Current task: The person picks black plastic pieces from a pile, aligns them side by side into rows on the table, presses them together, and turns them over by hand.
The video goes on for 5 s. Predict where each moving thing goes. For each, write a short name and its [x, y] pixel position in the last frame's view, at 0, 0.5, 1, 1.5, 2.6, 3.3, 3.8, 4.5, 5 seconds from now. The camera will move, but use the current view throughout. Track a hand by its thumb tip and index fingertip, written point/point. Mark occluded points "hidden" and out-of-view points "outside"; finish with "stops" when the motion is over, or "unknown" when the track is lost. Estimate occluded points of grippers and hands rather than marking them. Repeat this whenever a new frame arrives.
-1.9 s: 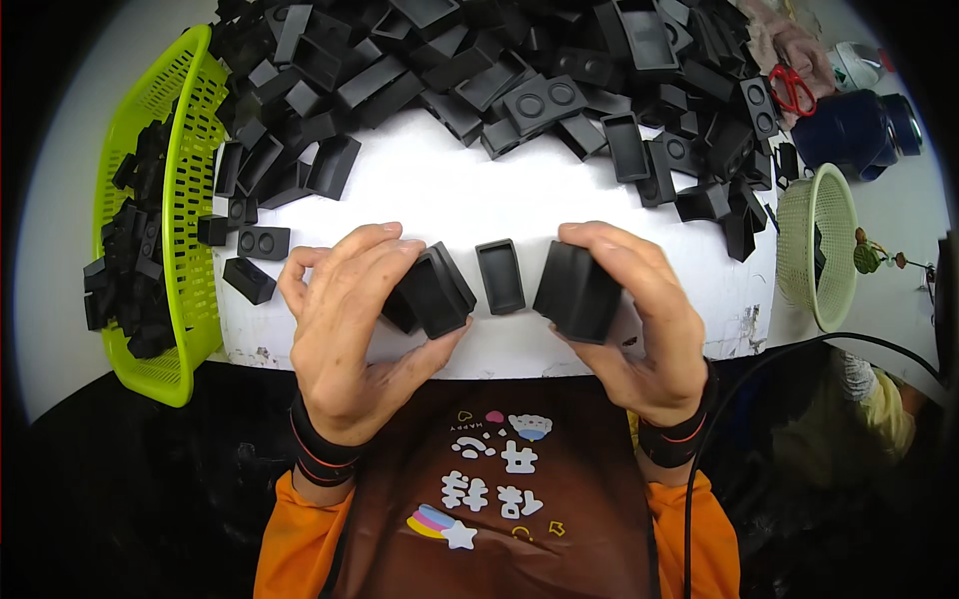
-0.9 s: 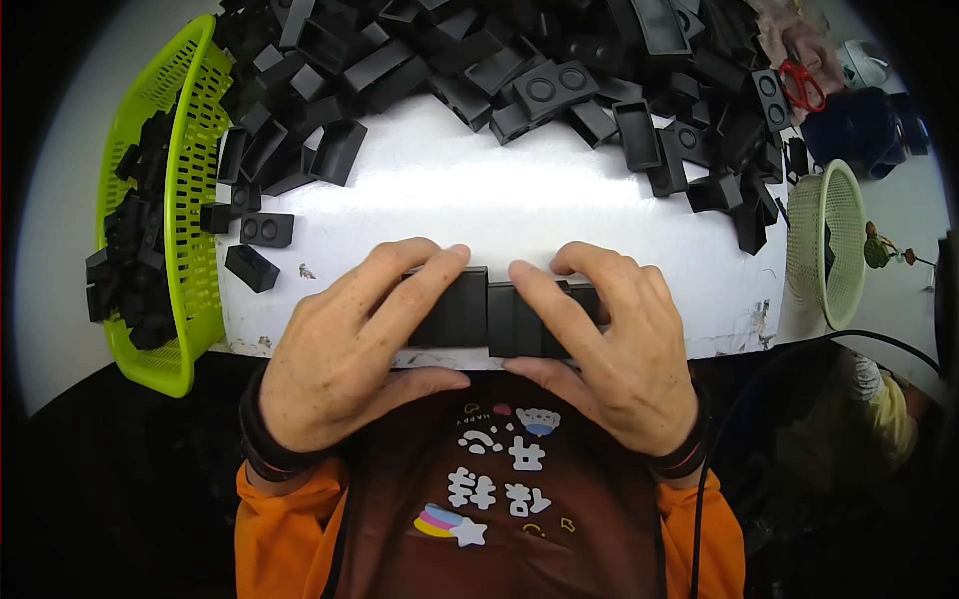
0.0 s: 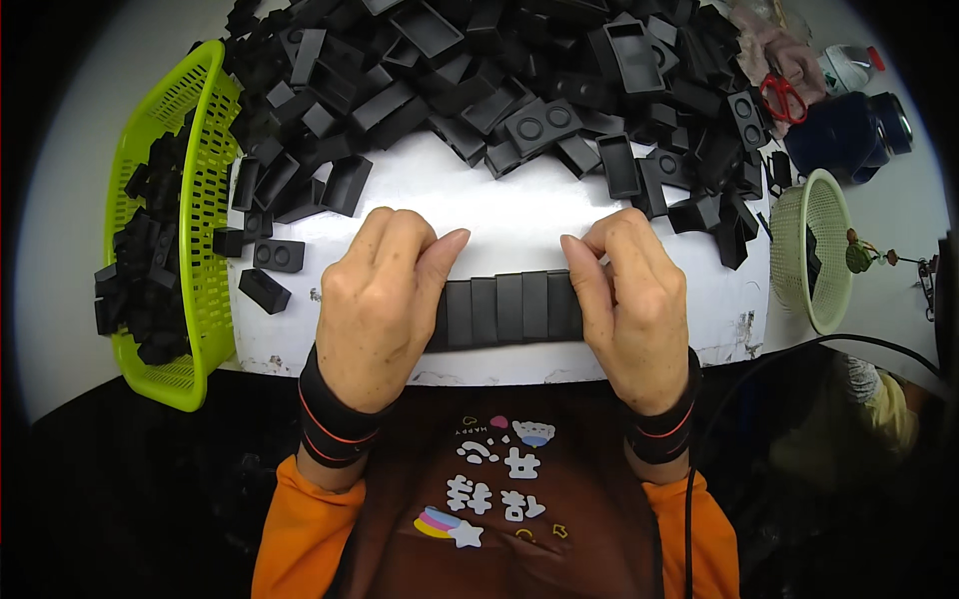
row of black plastic pieces: [506, 308] [510, 332] [313, 288] hidden hidden hidden hidden hidden hidden
row of black plastic pieces: hidden hidden hidden hidden hidden [502, 342] [525, 331] [503, 347] [503, 347]
black plastic piece: hidden hidden hidden hidden hidden [571, 221] [571, 221] [624, 285] [652, 323]
left hand: [454, 255]/[425, 251] [437, 325]/[422, 301] [370, 330]/[286, 207] [493, 82]/outside [465, 395]/[513, 367] [454, 387]/[457, 354] [381, 348]/[360, 311] [421, 407]/[399, 371] [443, 368]/[401, 295]
right hand: [568, 255]/[591, 249] [596, 319]/[608, 294] [688, 312]/[678, 286] [455, 29]/outside [541, 387]/[539, 351] [618, 325]/[646, 306] [572, 372]/[562, 279] [576, 234]/[565, 189] [678, 342]/[676, 311]

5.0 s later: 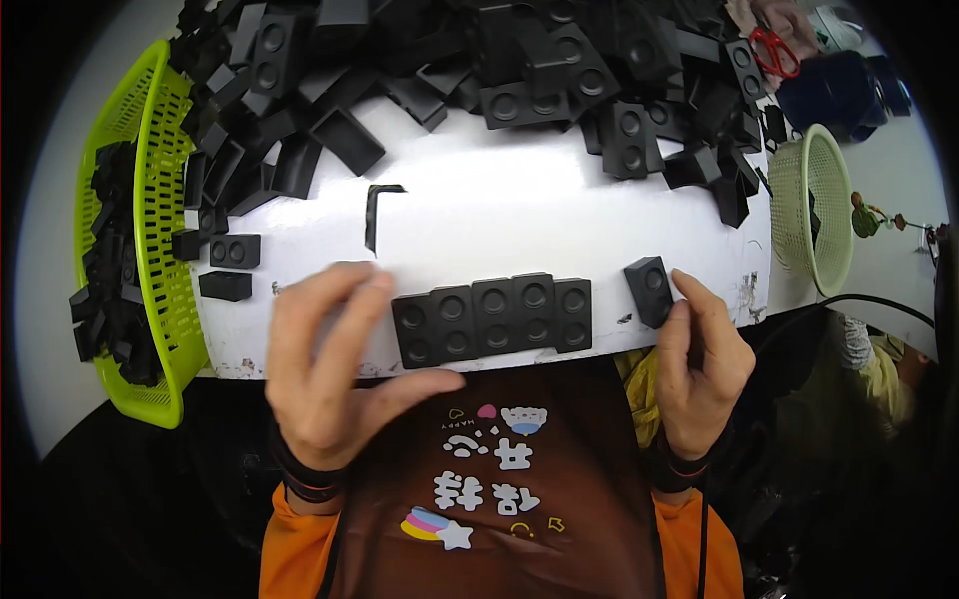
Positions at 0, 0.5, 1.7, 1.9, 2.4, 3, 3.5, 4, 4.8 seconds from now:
row of black plastic pieces: [493, 317] [479, 316] [527, 322] [504, 285] [494, 288] [484, 306] [485, 301] [501, 305] [511, 305]
black plastic piece: [225, 286] [207, 320] [352, 327] [379, 328] [411, 332] [386, 343] hidden hidden hidden
left hand: [422, 354]/[367, 278] [249, 333]/[197, 302] [414, 367]/[405, 334] [372, 315]/[344, 273] [423, 367]/[398, 297] [431, 361]/[356, 291] [419, 370]/[441, 253] [470, 365]/[448, 279] [442, 242]/[400, 250]
right hand: [678, 310]/[675, 277] [568, 364]/[585, 258] [619, 333]/[616, 303] [619, 306]/[644, 244] [585, 333]/[622, 254] [514, 340]/[512, 264] [558, 362]/[505, 254] [529, 349]/[525, 268] [590, 247]/[604, 245]

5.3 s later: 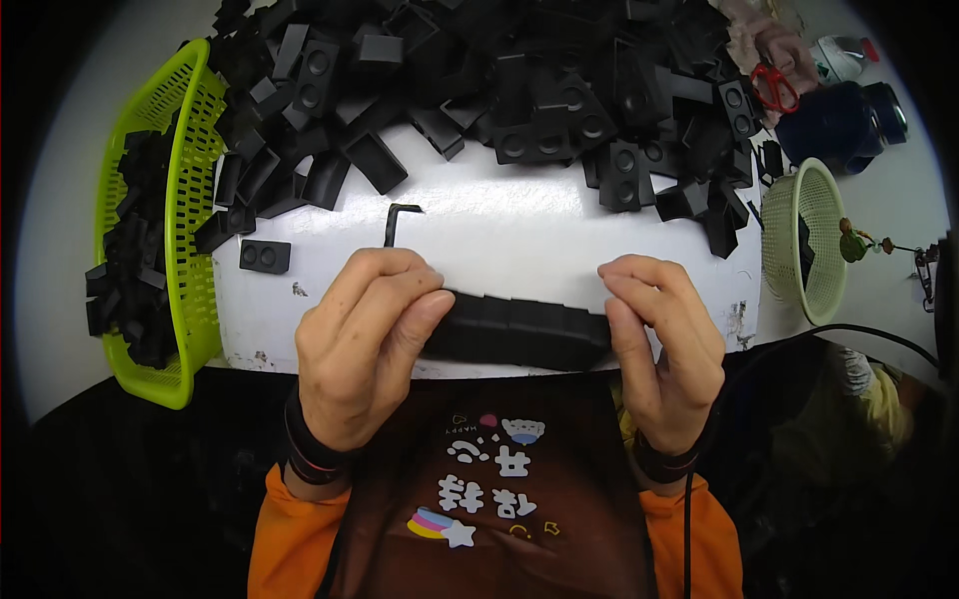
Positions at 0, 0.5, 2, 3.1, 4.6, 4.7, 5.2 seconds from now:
row of black plastic pieces: hidden hidden hidden [485, 334] [485, 334] [485, 334] [505, 329]
left hand: [459, 321]/[434, 283] [554, 387]/[512, 289] [455, 326]/[429, 287] [368, 322]/[363, 312] [459, 405]/[439, 273] [500, 408]/[488, 260] [527, 377]/[535, 277]
right hand: [609, 314]/[611, 290] [633, 355]/[607, 323] [568, 254]/[570, 244] [748, 293]/[783, 260] [627, 322]/[635, 293] [689, 319]/[716, 283] [637, 363]/[634, 304]

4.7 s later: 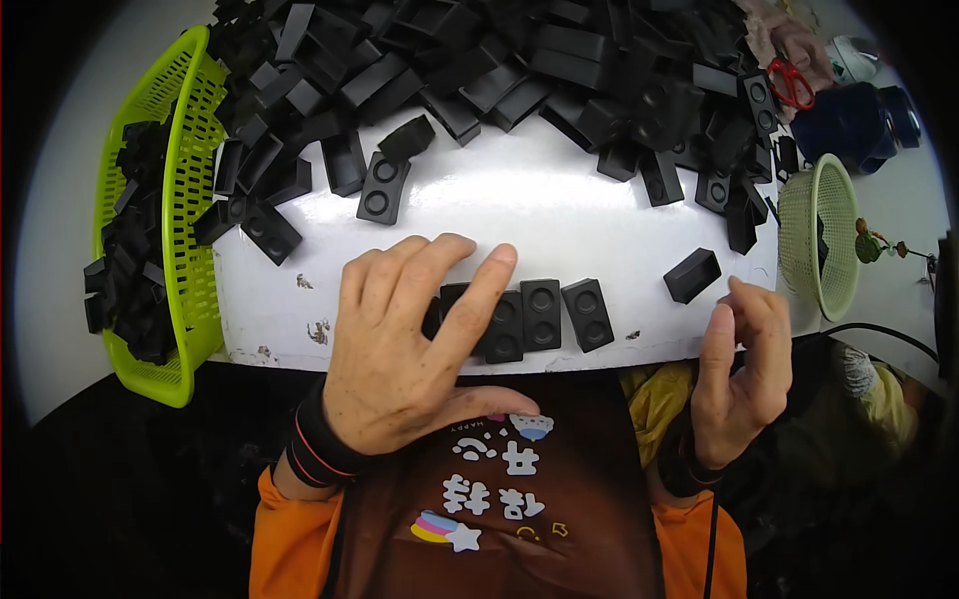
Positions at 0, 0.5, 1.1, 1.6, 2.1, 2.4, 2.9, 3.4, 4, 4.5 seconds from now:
row of black plastic pieces: [506, 322] [517, 322] [518, 311] [553, 311] [503, 314] [506, 353] [511, 315] [520, 315] [500, 324] [508, 340]
left hand: [512, 403]/[503, 250] [540, 371]/[551, 268] [485, 353]/[524, 262] [522, 348]/[539, 263] [443, 385]/[399, 253] [446, 406]/[434, 365] [429, 364]/[397, 280] [456, 389]/[393, 313] [458, 383]/[458, 249] [480, 384]/[478, 316]
right hand: [705, 313]/[734, 277] [651, 357]/[651, 298] [597, 361]/[607, 293] [564, 366]/[583, 242] [566, 362]/[594, 242] [571, 386]/[577, 348] [601, 352]/[628, 284] [558, 375]/[623, 284] [543, 368]/[533, 251] [541, 385]/[537, 325]

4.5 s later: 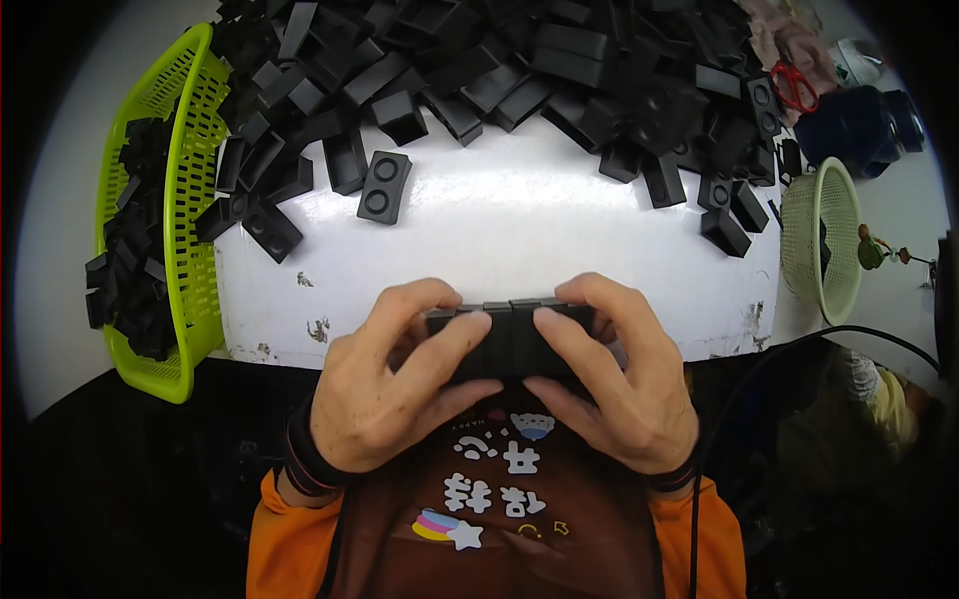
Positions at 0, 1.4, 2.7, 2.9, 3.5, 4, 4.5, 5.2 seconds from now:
row of black plastic pieces: [509, 338] [520, 263] hidden hidden hidden hidden hidden hidden
row of black plastic pieces: hidden hidden [519, 310] [513, 301] [505, 307] [489, 310] [470, 313] [509, 293]
left hand: [481, 383]/[480, 313] [575, 321]/[540, 212] [456, 374]/[476, 363] [479, 372]/[503, 365] [479, 135]/[490, 84] [462, 356]/[441, 272] [300, 236]/[258, 221] [513, 352]/[522, 232]
right hand: [541, 385]/[539, 324] [617, 313]/[595, 235] [570, 290]/[594, 265] [620, 150]/[617, 102] [557, 297]/[602, 201] [537, 343]/[543, 264] [605, 314]/[617, 233] [577, 335]/[584, 249]

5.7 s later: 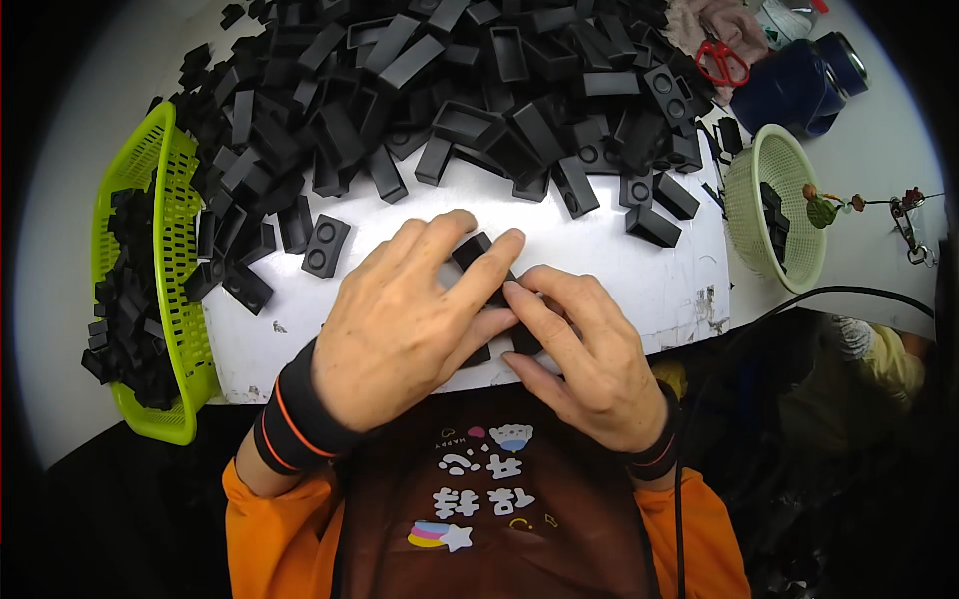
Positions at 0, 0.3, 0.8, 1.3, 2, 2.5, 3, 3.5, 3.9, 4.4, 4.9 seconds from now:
row of black plastic pieces: [477, 344] [464, 342] [425, 342] [458, 324] [483, 322] [464, 326] [472, 326] [445, 325] [452, 321] [448, 343] [443, 344]
black plastic piece: [325, 246] [325, 246] [325, 246] [325, 246] [325, 246] [325, 246] [345, 335] [353, 333] [359, 330] [342, 356] [349, 380]
left hand: [489, 323]/[511, 235] [477, 303]/[474, 261] [327, 385]/[294, 349] [411, 383]/[395, 291] [443, 386]/[419, 272] [322, 276]/[302, 229] [339, 365]/[319, 339] [393, 371]/[380, 298] [392, 377]/[369, 352] [364, 398]/[329, 320] [401, 411]/[333, 339]
right hand: [522, 362]/[515, 289] [520, 361]/[521, 277] [483, 384]/[456, 293] [523, 363]/[509, 266] [787, 241]/[810, 219] [527, 359]/[512, 271] [539, 363]/[537, 247] [517, 355]/[500, 277] [541, 373]/[506, 349] [555, 369]/[560, 290] [560, 373]/[596, 291]

